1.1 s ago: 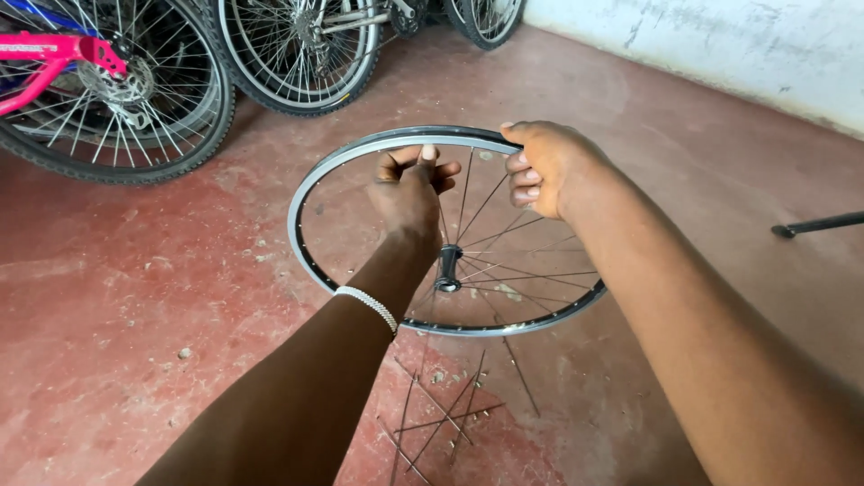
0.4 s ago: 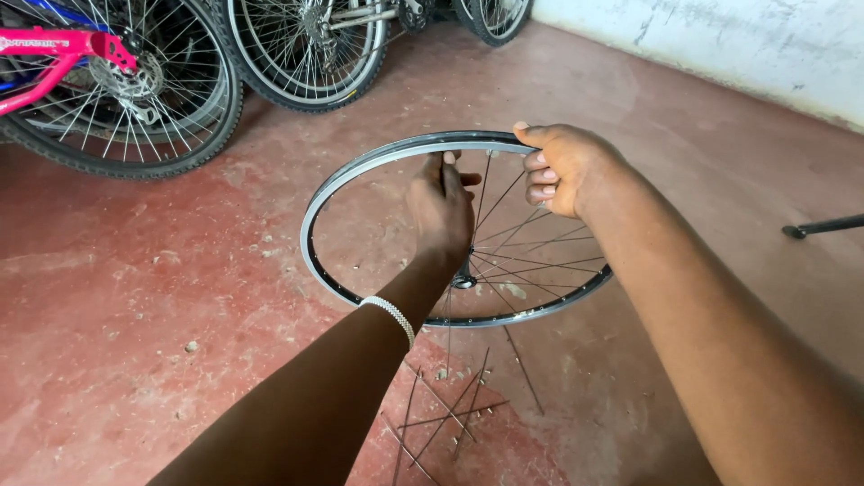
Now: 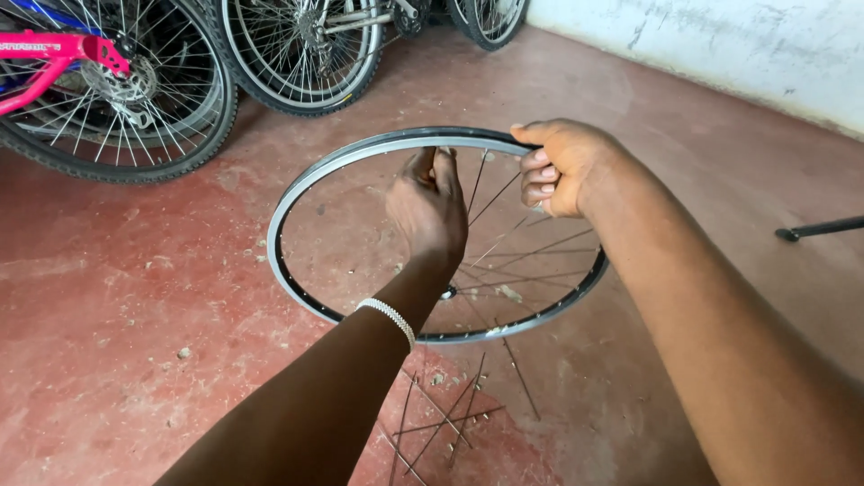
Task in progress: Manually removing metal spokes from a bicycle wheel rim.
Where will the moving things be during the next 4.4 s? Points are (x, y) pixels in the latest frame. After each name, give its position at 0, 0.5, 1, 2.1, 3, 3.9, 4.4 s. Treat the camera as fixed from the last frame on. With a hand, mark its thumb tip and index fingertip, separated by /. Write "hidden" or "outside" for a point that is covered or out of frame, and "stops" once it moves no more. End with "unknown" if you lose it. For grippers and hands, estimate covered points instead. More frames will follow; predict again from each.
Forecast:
left hand: (438, 155)/(452, 151) (445, 157)/(454, 149) (456, 149)/(443, 154) (460, 147)/(450, 151) (443, 152)/(442, 154) (441, 155)/(446, 157) (433, 152)/(438, 154)
right hand: (518, 128)/(519, 143) (520, 141)/(521, 156) (527, 132)/(530, 149) (537, 130)/(536, 147) (525, 129)/(528, 145) (526, 127)/(527, 147) (507, 129)/(506, 156)

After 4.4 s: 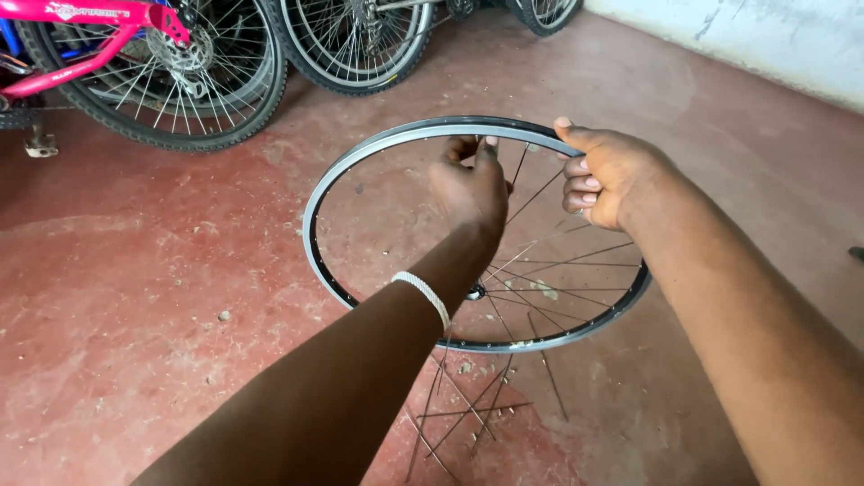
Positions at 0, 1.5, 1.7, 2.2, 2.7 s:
right hand: (565, 122)/(562, 150) (571, 122)/(567, 142) (571, 120)/(570, 140) (576, 121)/(568, 146) (581, 124)/(579, 142)

